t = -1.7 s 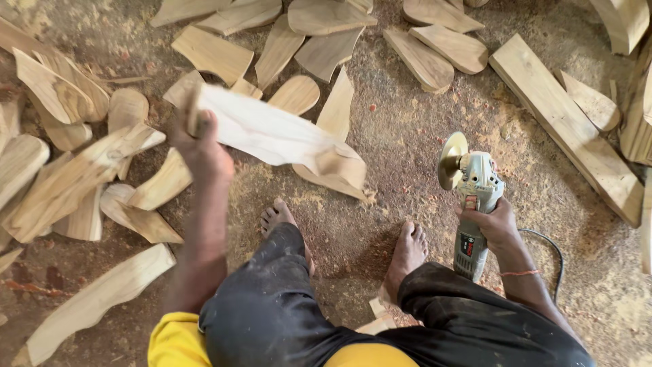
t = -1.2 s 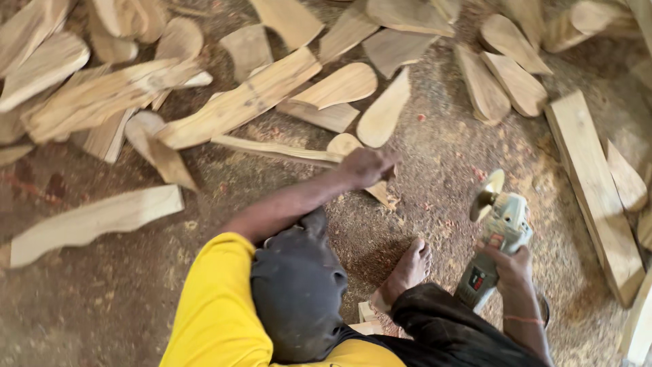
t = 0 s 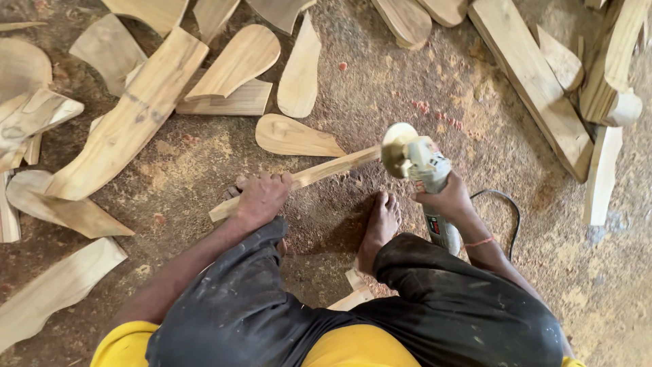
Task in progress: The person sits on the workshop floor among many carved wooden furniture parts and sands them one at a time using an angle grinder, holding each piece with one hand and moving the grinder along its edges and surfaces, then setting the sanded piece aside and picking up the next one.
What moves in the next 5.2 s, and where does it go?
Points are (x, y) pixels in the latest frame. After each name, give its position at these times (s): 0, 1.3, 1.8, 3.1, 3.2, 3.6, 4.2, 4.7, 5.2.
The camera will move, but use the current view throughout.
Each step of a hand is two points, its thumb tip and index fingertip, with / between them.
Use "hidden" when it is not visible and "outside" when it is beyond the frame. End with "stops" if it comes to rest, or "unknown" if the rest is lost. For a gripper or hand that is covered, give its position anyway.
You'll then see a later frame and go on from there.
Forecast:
angle grinder: (430, 183) (407, 187) (418, 187) (429, 186) (415, 184) (421, 177) (472, 179) (495, 191) (461, 190)
long scalloped wooden piece: (304, 179) (300, 189) (302, 187) (308, 185) (306, 185) (307, 187) (303, 177) (419, 137) (424, 149)
left hand: (280, 187)/(276, 183) (275, 195)/(275, 191) (275, 195)/(275, 190) (274, 196)/(276, 191) (275, 194)/(276, 191) (276, 197)/(278, 192) (263, 181)/(262, 178) (356, 161)/(371, 145) (377, 178)/(372, 142)
right hand: (416, 198)/(433, 174) (400, 204)/(411, 181) (407, 203)/(421, 183) (415, 198)/(427, 177) (405, 202)/(415, 181) (413, 197)/(428, 174) (455, 186)/(469, 177) (475, 193)/(492, 184) (445, 193)/(464, 183)

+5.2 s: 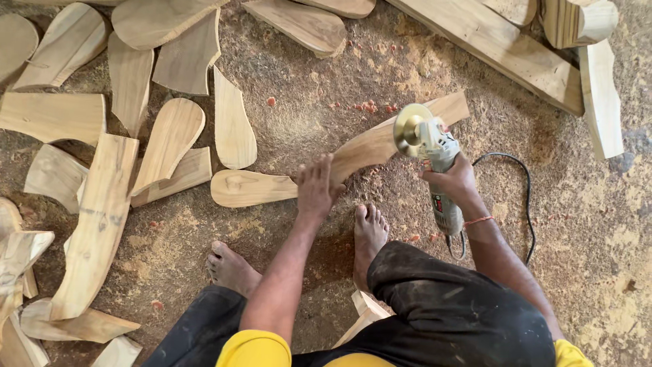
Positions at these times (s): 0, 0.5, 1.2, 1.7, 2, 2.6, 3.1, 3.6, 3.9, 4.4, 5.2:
angle grinder: (439, 165) (399, 167) (461, 155) (367, 166) (343, 175) (469, 172) (410, 165) (344, 174) (429, 170) (454, 162) (370, 164)
long scalloped wooden piece: (382, 141) (391, 134) (385, 139) (391, 141) (391, 141) (387, 147) (380, 148) (388, 150) (384, 153) (357, 159) (366, 139)
left hand: (349, 185)/(329, 153) (331, 186)/(311, 145) (327, 188)/(307, 151) (305, 172)/(282, 150) (252, 160)/(249, 147) (324, 180)/(319, 147) (317, 171)/(298, 134) (266, 149)/(259, 122) (319, 177)/(322, 146) (294, 166)/(292, 173) (287, 173)/(275, 156)
right hand: (422, 175)/(440, 157) (396, 190)/(406, 168) (441, 160)/(460, 147) (367, 186)/(380, 163) (358, 195)/(363, 170) (450, 176)/(469, 167) (399, 185)/(423, 163) (354, 195)/(359, 178) (420, 191)/(438, 181) (435, 169)/(448, 154) (377, 180)/(386, 163)

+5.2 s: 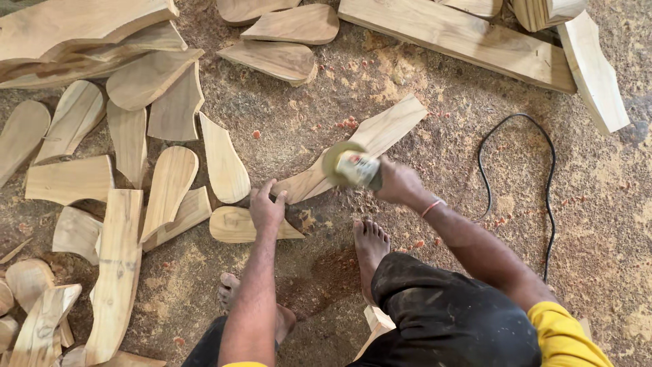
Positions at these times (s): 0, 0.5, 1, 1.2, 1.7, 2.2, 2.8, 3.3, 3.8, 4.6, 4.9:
angle grinder: (365, 171) (433, 137) (353, 166) (333, 175) (319, 190) (402, 146) (438, 107) hidden hidden (462, 117) (491, 109)
long scalloped wooden piece: (357, 148) (348, 157) (355, 146) (349, 150) (353, 150) (350, 152) (226, 208) outside outside outside outside
left hand: (287, 192)/(274, 178) (290, 191)/(275, 177) (276, 184)/(275, 178) (264, 181)/(264, 173) (239, 169)/(237, 159) (317, 200)/(299, 162) (206, 223)/(183, 182) outside outside (149, 362)/(108, 357) (202, 350)/(172, 322)
right hand: (375, 186)/(381, 168) (418, 153)/(437, 133) (360, 190)/(368, 162) (345, 195)/(349, 168) (335, 203)/(328, 175) (405, 170)/(417, 144) (421, 122)/(428, 105) (244, 179)/(239, 160) (151, 238)/(135, 222) (419, 95)/(421, 67) (478, 108)/(490, 82)

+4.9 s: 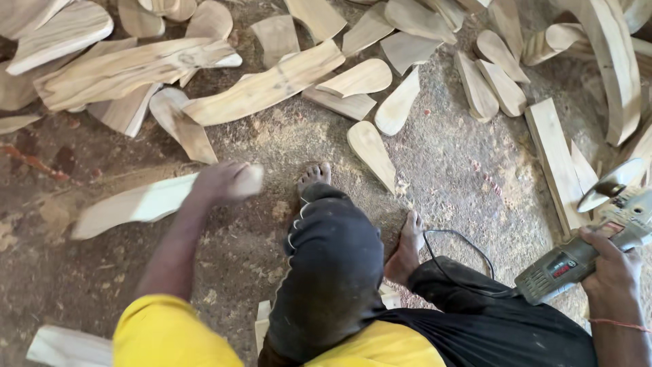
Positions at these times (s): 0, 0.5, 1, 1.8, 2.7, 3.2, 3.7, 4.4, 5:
angle grinder: (591, 241) (583, 240) (575, 240) (603, 242) (445, 214) (440, 206) (435, 205) (454, 190) (479, 210)
pale wavy-edged wooden piece: (163, 199) (253, 192) (267, 174) (328, 165) (340, 193) (340, 193) (338, 195) (345, 192) (374, 181)
left hand: (250, 201)/(250, 162) (310, 172)/(298, 144) (271, 192)/(261, 166) (320, 177)/(314, 163) (327, 189)/(324, 187) (330, 191)/(326, 188) (327, 192)/(322, 189) (331, 194)/(322, 190) (352, 182)/(355, 175)
right hand: (585, 233)/(605, 227) (573, 242)/(591, 236) (558, 238)/(581, 229) (563, 250)/(603, 243) (438, 226)/(448, 211) (435, 223)/(449, 206) (429, 221)/(438, 207) (453, 212)/(468, 200) (464, 216)/(480, 204)

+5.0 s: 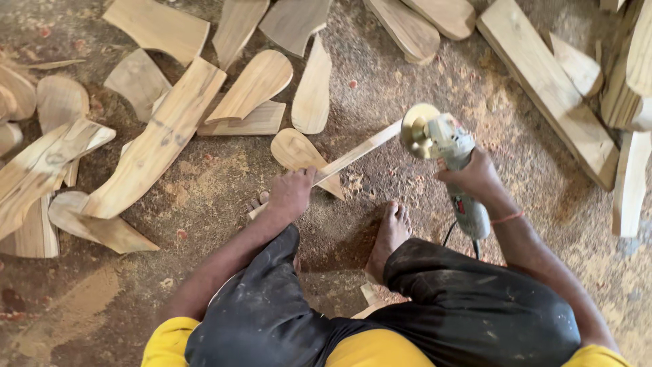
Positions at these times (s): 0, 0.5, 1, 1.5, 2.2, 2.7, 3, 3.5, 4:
angle grinder: (454, 163) (417, 172) (386, 169) (387, 163) (417, 149) (392, 164) (382, 163) (400, 154) (431, 135)
left hand: (306, 185)/(307, 175) (287, 202)/(285, 198) stops
right hand: (439, 177)/(455, 153) (408, 197)/(418, 167) (391, 196)/(400, 162) (399, 193)/(410, 164) (424, 173)/(437, 138) (396, 192)/(407, 160) (393, 193)/(401, 164) (408, 179)/(419, 147) (435, 167)/(457, 133)

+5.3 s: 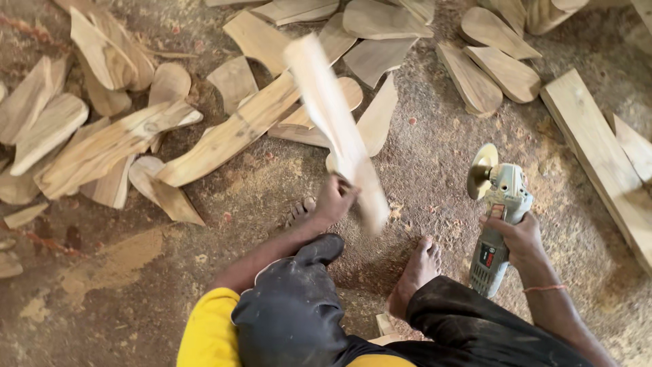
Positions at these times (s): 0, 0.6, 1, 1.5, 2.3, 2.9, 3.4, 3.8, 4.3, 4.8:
angle grinder: (499, 214) (495, 225) (483, 230) (468, 228) (439, 212) (453, 219) (432, 213) (437, 206) (450, 201) (471, 193)
pale wavy-edged wooden piece: (334, 127) (347, 166) (372, 203) (362, 204) (360, 207) (361, 202) (356, 208) (357, 208) (360, 206) (363, 204)
left hand: (359, 187)/(349, 180) (333, 207)/(327, 161) (333, 235)/(345, 206) (335, 217)/(330, 213) (332, 220)/(327, 218) (322, 215)/(339, 201) (324, 225)/(348, 212) stops
right hand: (483, 220)/(493, 211) (480, 229)/(492, 220) (466, 240)/(482, 222) (451, 242)/(472, 221) (434, 236)/(452, 213) (442, 234)/(459, 214) (429, 236)/(442, 213) (439, 233)/(451, 212) (454, 227)/(470, 203) (469, 222)/(492, 198)

